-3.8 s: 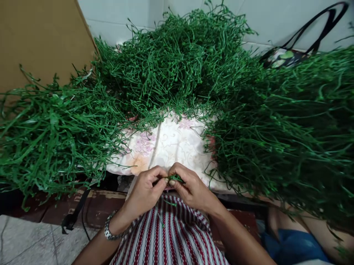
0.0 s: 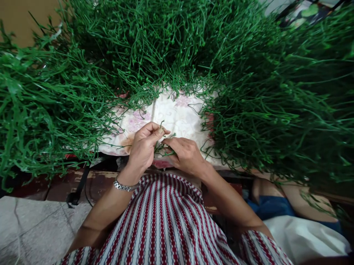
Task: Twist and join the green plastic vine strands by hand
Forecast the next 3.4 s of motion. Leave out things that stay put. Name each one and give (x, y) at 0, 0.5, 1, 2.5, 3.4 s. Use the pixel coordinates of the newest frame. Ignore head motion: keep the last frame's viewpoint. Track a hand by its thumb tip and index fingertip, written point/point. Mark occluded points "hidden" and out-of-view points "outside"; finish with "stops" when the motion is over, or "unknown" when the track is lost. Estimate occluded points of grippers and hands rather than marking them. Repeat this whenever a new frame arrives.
green plastic vine bunch: (161, 146) (165, 151) (165, 152) (170, 200) (166, 184)
left hand: (165, 129)/(163, 133) (161, 149)/(161, 146) (159, 153)/(159, 153) (153, 194)/(154, 204) (157, 184)/(146, 187)
right hand: (171, 150)/(163, 144) (174, 153)/(168, 148) (167, 157)/(157, 146) (179, 198)/(182, 198) (173, 183)/(173, 186)

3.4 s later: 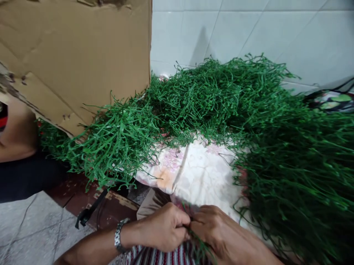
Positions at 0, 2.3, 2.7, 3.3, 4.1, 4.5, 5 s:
green plastic vine bunch: hidden hidden hidden (189, 156) (208, 181) (208, 192) (206, 205)

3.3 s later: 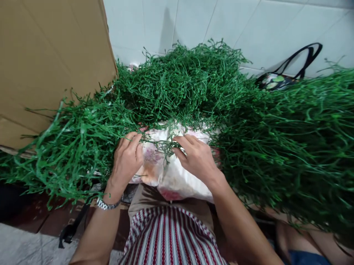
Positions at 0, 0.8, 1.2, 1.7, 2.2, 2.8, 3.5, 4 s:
green plastic vine bunch: (168, 145) (187, 164) (188, 174) (188, 186) (174, 172) (188, 183) (191, 186) (189, 187)
small green plastic vine sprig: hidden hidden hidden hidden (152, 149) (180, 164) stops
left hand: (140, 145)/(143, 135) (154, 160)/(161, 152) (176, 172)/(180, 174) (172, 183)/(177, 185) (150, 165)/(147, 165) (176, 173)/(180, 164) (189, 185)/(187, 184) (184, 186)/(186, 191)
right hand: (174, 146)/(172, 142) (193, 165)/(193, 156) (188, 181)/(191, 167) (194, 170)/(187, 166) (201, 173)/(195, 170) (203, 183)/(198, 173) (192, 195)/(188, 169) (192, 186)/(187, 181)

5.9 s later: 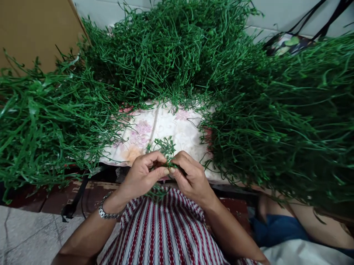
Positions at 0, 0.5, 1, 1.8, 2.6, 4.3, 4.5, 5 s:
green plastic vine bunch: (168, 168) (176, 219) (166, 157) (162, 166) (153, 156) (152, 153) (150, 157) (152, 166)
left hand: (171, 168)/(165, 170) (158, 224)/(158, 225) (162, 156)/(158, 158) (162, 155)/(161, 155) (147, 141)/(146, 145) (143, 150)/(143, 151) (141, 148)/(142, 150) (131, 156)/(139, 152)
right hand: (170, 168)/(170, 172) (191, 226)/(198, 233) (179, 157)/(173, 153) (157, 164)/(160, 167) (181, 163)/(182, 166) (291, 149)/(287, 130) (173, 156)/(167, 143) (167, 158)/(159, 154)

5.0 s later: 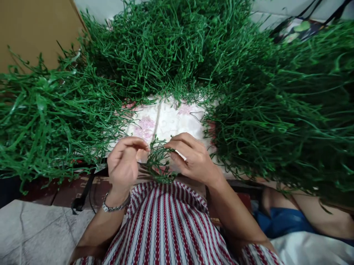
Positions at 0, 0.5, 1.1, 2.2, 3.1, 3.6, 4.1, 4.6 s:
green plastic vine bunch: (158, 159) (161, 161) (160, 162) (161, 158) (170, 172) (170, 159) (168, 178) (164, 161)
left hand: (137, 149)/(145, 145) (155, 157)/(159, 156) (157, 158)/(158, 160) (158, 153)/(159, 153) (157, 169)/(165, 175) (166, 156)/(168, 156) (166, 174)/(165, 181) (157, 150)/(156, 150)
right hand: (172, 151)/(164, 148) (164, 161)/(162, 154) (164, 166)/(165, 156) (162, 163)/(160, 146) (178, 173)/(179, 175) (178, 154)/(174, 152) (167, 181)/(180, 186) (187, 158)/(184, 161)

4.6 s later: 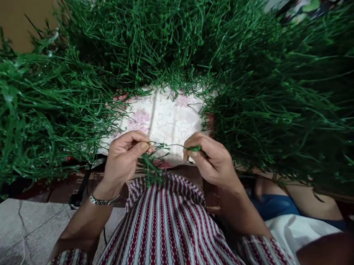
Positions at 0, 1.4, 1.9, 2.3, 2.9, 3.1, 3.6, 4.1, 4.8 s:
green plastic vine bunch: (160, 156) (159, 152) (156, 156) (164, 150) (161, 153) (159, 152) (161, 163) (158, 187) (159, 162)
left hand: (153, 145)/(152, 145) (158, 128)/(155, 130) (150, 118)/(144, 123) (145, 112)/(142, 118) (155, 137)/(154, 126) (154, 146)/(152, 148) (154, 158)/(149, 166) (157, 178)/(147, 186) (156, 153)/(149, 159)
right hand: (185, 152)/(183, 156) (153, 146)/(153, 145) (158, 151)/(153, 152) (183, 128)/(178, 130) (158, 145)/(158, 143) (158, 147)/(161, 148) (168, 159)/(165, 162) (174, 176)/(174, 184) (178, 142)/(172, 144)

